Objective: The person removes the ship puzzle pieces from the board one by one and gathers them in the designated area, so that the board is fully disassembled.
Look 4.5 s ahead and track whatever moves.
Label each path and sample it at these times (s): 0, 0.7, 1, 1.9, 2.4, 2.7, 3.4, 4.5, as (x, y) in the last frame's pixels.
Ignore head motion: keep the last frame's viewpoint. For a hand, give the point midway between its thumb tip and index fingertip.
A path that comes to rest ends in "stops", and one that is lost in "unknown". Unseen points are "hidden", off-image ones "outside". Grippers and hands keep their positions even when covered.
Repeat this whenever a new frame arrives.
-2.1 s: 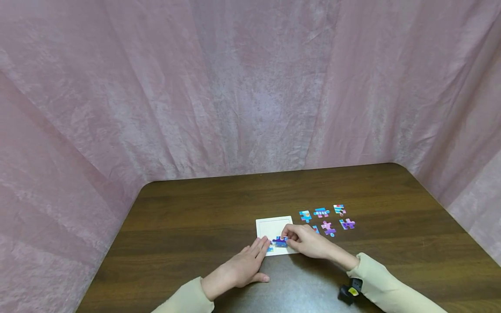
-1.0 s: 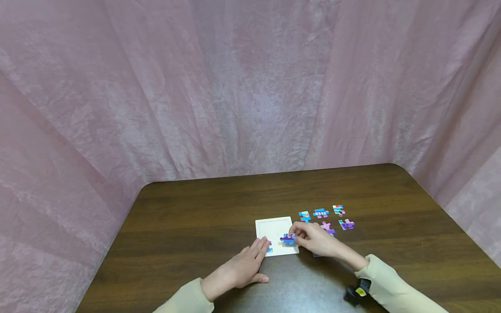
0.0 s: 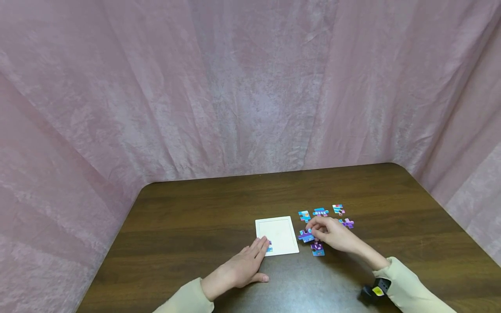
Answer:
blue and purple edge puzzle piece: (307, 237) (321, 235) (328, 237) (335, 247) (335, 247) (336, 247) (337, 247) hidden
right hand: (307, 230) (322, 229) (328, 230) (336, 240) (336, 244) (337, 243) (331, 235) (284, 243)

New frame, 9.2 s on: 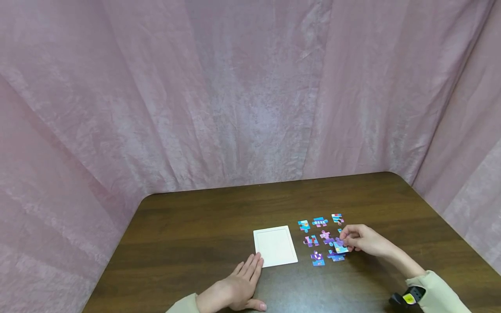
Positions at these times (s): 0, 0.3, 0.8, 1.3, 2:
blue and purple corner puzzle piece: (341, 246) (347, 247) (351, 248) (354, 249) (355, 249)
right hand: (338, 240) (344, 241) (349, 241) (353, 243) (355, 241)

